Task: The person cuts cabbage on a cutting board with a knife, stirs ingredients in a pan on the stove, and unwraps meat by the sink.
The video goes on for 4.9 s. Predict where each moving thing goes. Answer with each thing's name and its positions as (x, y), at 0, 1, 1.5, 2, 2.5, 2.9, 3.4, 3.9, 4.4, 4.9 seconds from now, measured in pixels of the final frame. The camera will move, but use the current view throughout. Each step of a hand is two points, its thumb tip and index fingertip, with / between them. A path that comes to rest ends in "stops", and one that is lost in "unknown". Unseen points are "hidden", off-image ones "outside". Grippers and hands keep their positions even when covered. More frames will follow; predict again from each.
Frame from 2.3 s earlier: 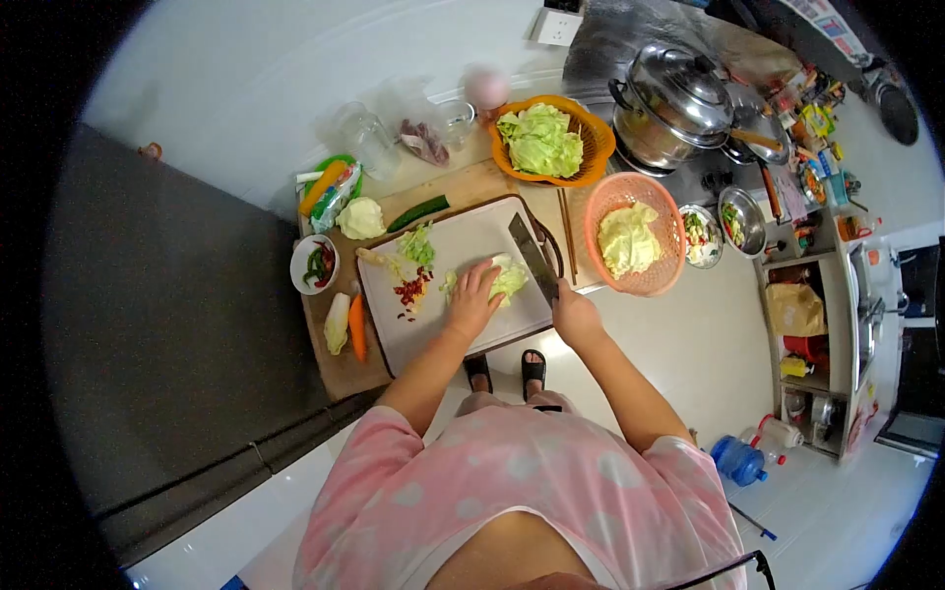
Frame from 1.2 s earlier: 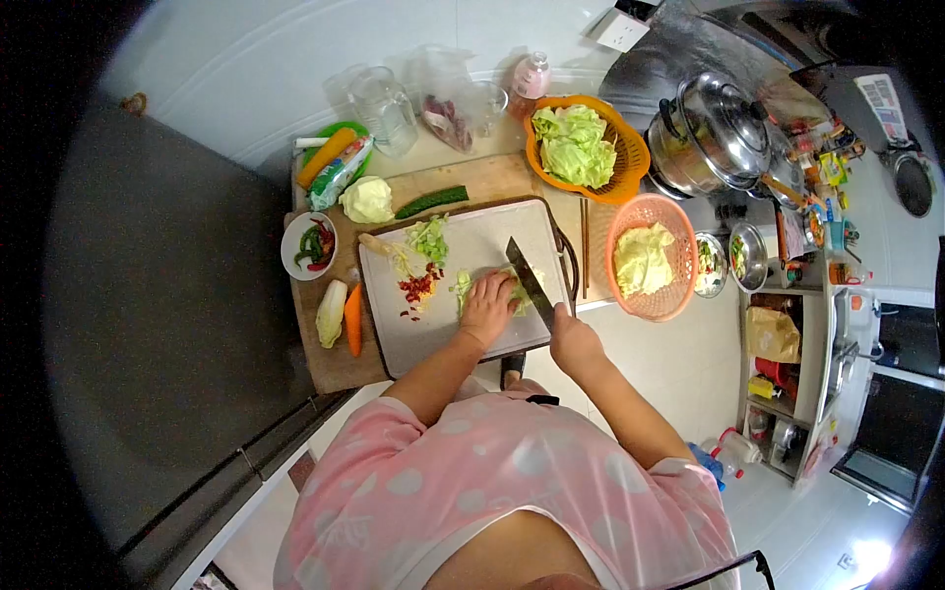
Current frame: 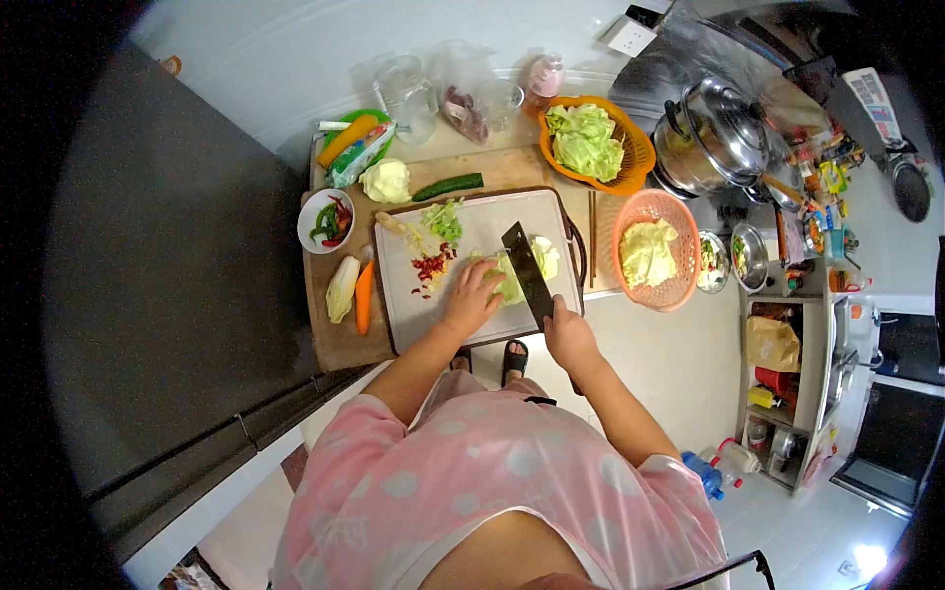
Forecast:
cleaver with wooden handle: (532, 280) (527, 277) (497, 278) (530, 289) (558, 333) (534, 314) (545, 289) (617, 197) (639, 187) (654, 212)
cabbage portion, chopped: (512, 276) (494, 281) (519, 274) (494, 286) (537, 270) (543, 266) (551, 244) (618, 145) (614, 135) (598, 144)
left hand: (500, 296)/(502, 276) (482, 315)/(487, 280) (480, 317)/(480, 283) (476, 309)/(486, 285) (529, 307)/(546, 264) (539, 303)/(551, 265) (557, 272)/(556, 241) (629, 171)/(628, 143) (631, 154)/(628, 135) (614, 140)/(614, 137)
right hand: (540, 333)/(556, 306) (533, 309)/(544, 295) (506, 323)/(516, 305) (527, 318)/(537, 307) (544, 354)/(553, 348) (519, 331)/(527, 326) (528, 307)/(539, 292) (605, 205)/(611, 195) (642, 200)/(640, 192) (655, 235)/(656, 227)

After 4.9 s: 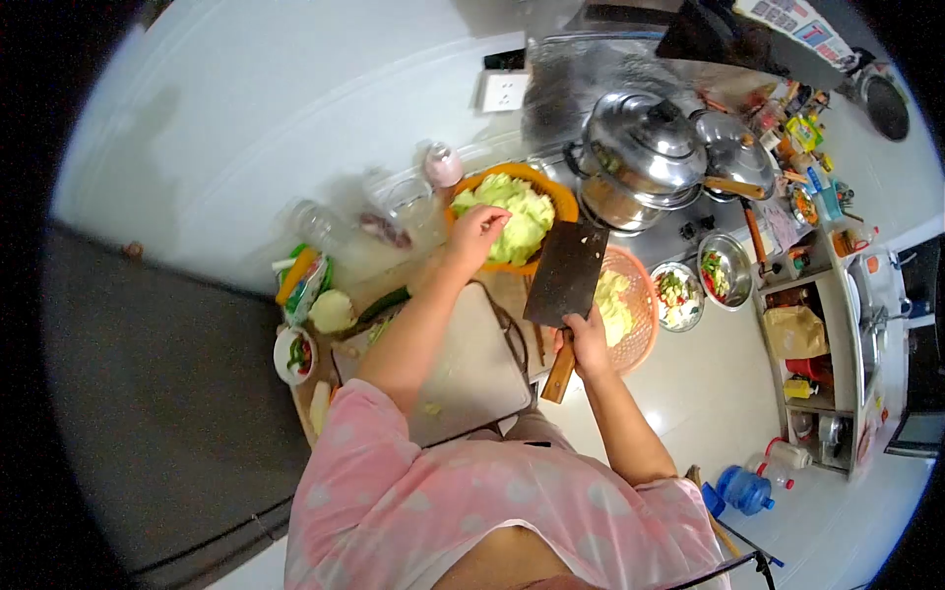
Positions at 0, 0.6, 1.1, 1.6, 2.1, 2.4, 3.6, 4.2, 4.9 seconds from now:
cleaver with wooden handle: (565, 286) (499, 369) (521, 383) (471, 362) (465, 358) stops
steel bowl: (725, 271) (725, 271) (725, 271) (725, 271) (725, 271) (725, 271) (811, 300) (826, 224) (819, 156)
chopped chilies and garlic: (715, 273) (715, 273) (715, 273) (715, 273) (715, 273) (715, 273) (793, 302) (803, 230) (798, 156)
large steel wok lid: (734, 155) (734, 155) (734, 155) (734, 155) (734, 155) (734, 155) (734, 155) (741, 155) (795, 221)
left hand: (505, 222)/(507, 217) (433, 414)/(433, 402) (450, 375)/(453, 366) (403, 330)/(401, 326) (459, 303)/(456, 299) (510, 235)/(508, 225) (794, 268)/(791, 260) (748, 143)/(742, 132) (808, 209)/(803, 195)
right hand: (566, 316)/(569, 304) (499, 402)/(502, 381) (520, 412)/(523, 394) (490, 405)/(489, 386) (488, 391)/(478, 378) (575, 389)/(571, 377) (807, 328)/(801, 329) (832, 249)/(825, 245) (823, 176)/(821, 164)

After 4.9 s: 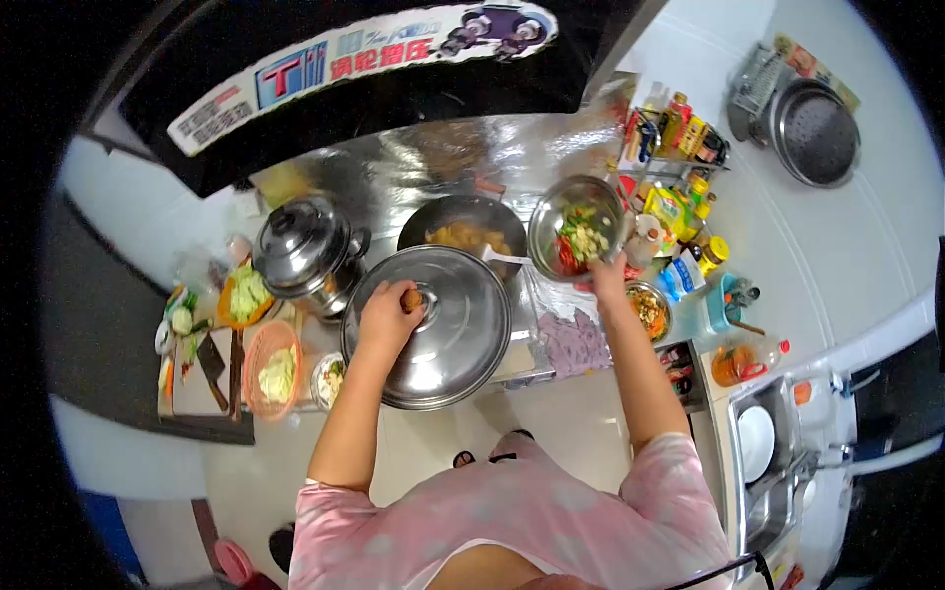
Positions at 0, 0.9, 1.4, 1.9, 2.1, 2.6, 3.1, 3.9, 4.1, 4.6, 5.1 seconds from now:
steel bowl: (577, 229) (512, 204) (519, 218) (570, 339) (568, 320) stops
chopped chilies and garlic: (580, 237) (458, 245) (458, 245) (458, 245) (458, 245) (458, 245) (458, 245) (458, 245) (458, 245) (458, 245) hidden
large steel wok lid: (425, 326) (437, 364) (427, 360) (423, 377) (422, 379) (404, 380) (387, 375) (392, 358) (393, 353) (389, 364) (391, 361)
metal spatula with wooden handle: (512, 258) (512, 258) (512, 258) (512, 258) (512, 258) (512, 258) (537, 260) (520, 211) (522, 211) (477, 256) (522, 280)
left hand: (419, 309)/(412, 288) (438, 360)/(420, 342) (424, 360)/(406, 345) (422, 376)/(404, 360) (423, 379)/(403, 366) (400, 381)/(382, 367) (382, 372)/(366, 357) (385, 354)/(368, 340) stops
right hand: (588, 260)/(607, 243) (518, 216)/(516, 184) (549, 246)/(546, 228) (600, 344)/(594, 327) (588, 332)/(585, 327) (584, 262)/(579, 244) (593, 272)/(571, 252) (555, 206)/(550, 205) (546, 204)/(548, 207) (512, 259)/(494, 246) (572, 276)/(562, 272)

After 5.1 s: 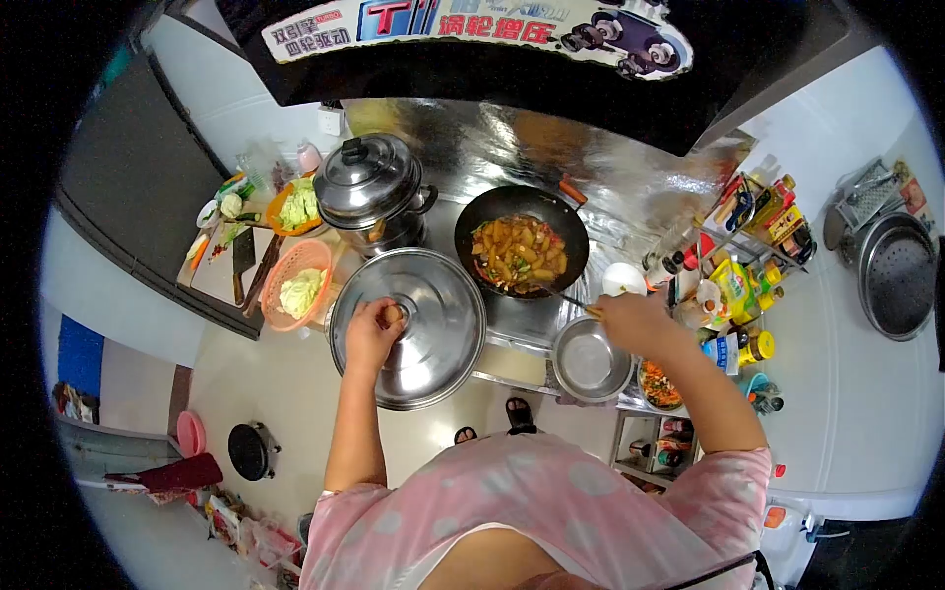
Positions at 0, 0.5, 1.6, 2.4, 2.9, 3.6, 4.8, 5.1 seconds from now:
metal spatula with wooden handle: (567, 298) (582, 237) (568, 288) (589, 241) (556, 247) (527, 247) (578, 238) (560, 245)
right hand: (613, 322)/(605, 314) (603, 246)/(623, 266) (605, 314)/(592, 301) (602, 245)/(616, 255) (598, 261)/(593, 249) (577, 255)/(557, 249) (599, 241)/(607, 253) (586, 259)/(580, 248)

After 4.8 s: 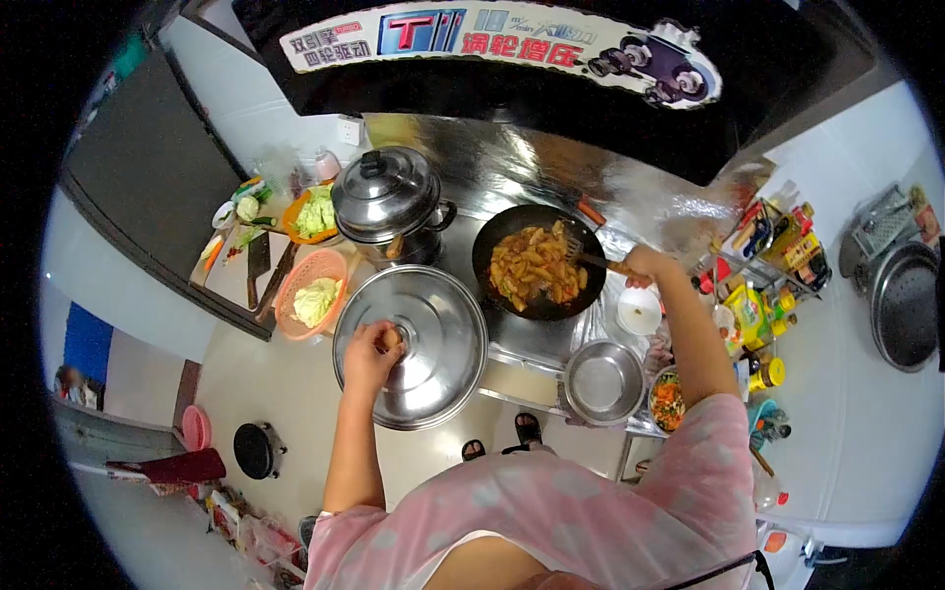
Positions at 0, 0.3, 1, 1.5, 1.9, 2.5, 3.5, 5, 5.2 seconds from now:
large steel wok lid: (411, 347) (408, 348) (405, 357) (414, 344) (417, 345) (424, 344) (533, 258) (528, 252) (528, 252)
metal spatula with wooden handle: (595, 260) (578, 266) (558, 236) (581, 300) (582, 304) (597, 294) (612, 325) (628, 341) (628, 341)
left hand: (400, 348)/(390, 327) (401, 346)/(391, 327) (400, 357)/(387, 337) (407, 345)/(396, 324) (409, 346)/(401, 325) (417, 343)/(411, 319) (542, 243)/(542, 228) (239, 336)/(236, 331) (241, 326)/(239, 320)
right hand: (617, 265)/(624, 278) (603, 285)/(598, 273) (583, 240)/(588, 245) (627, 322)/(611, 315) (607, 325)/(603, 318) (609, 335)/(607, 317) (634, 353)/(622, 331) (279, 330)/(278, 314) (292, 315)/(295, 289)

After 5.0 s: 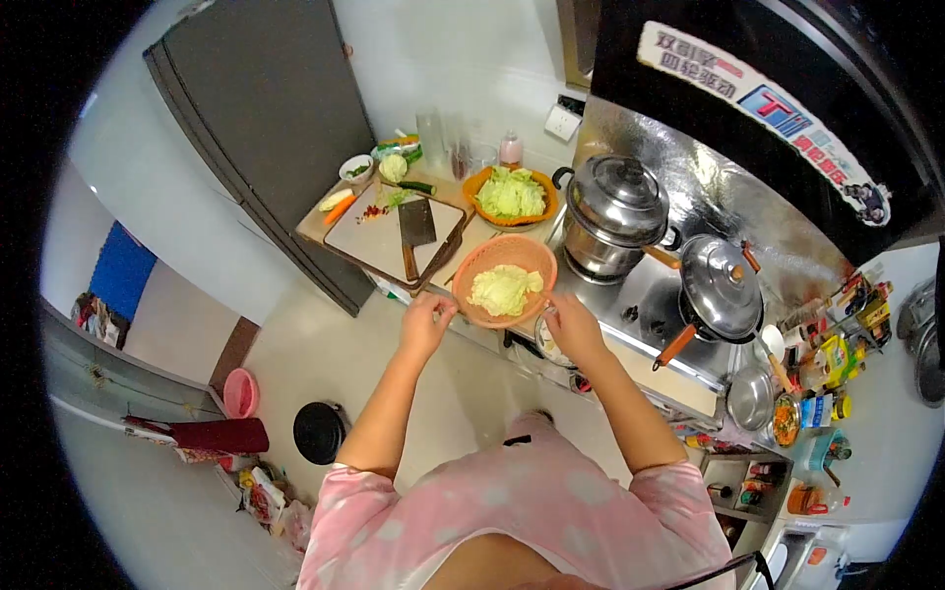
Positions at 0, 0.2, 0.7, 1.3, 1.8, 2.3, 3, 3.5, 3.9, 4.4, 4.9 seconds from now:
stack of pale cabbage leaves: (503, 289) (503, 289) (502, 274) (493, 243) (484, 235) (489, 224) (425, 186) (390, 192) (418, 230) (406, 223) (413, 227)
left hand: (451, 311)/(446, 306) (442, 300)/(439, 292) (440, 260)/(441, 254) (487, 229)/(494, 229) (466, 235)/(477, 229) (474, 225)/(485, 227) (411, 184)/(417, 180) (373, 192)/(382, 188) (409, 232)/(413, 230) (384, 242)/(394, 223) (402, 243)/(412, 231)
right hand: (549, 316)/(546, 297) (518, 299)/(522, 271) (493, 292)/(491, 266) (484, 239)/(507, 229) (469, 241)/(484, 223) (469, 235)/(484, 214) (427, 243)/(437, 229) (407, 255)/(419, 243) (406, 263)/(416, 265) (411, 250)/(424, 252) (415, 259)/(425, 261)

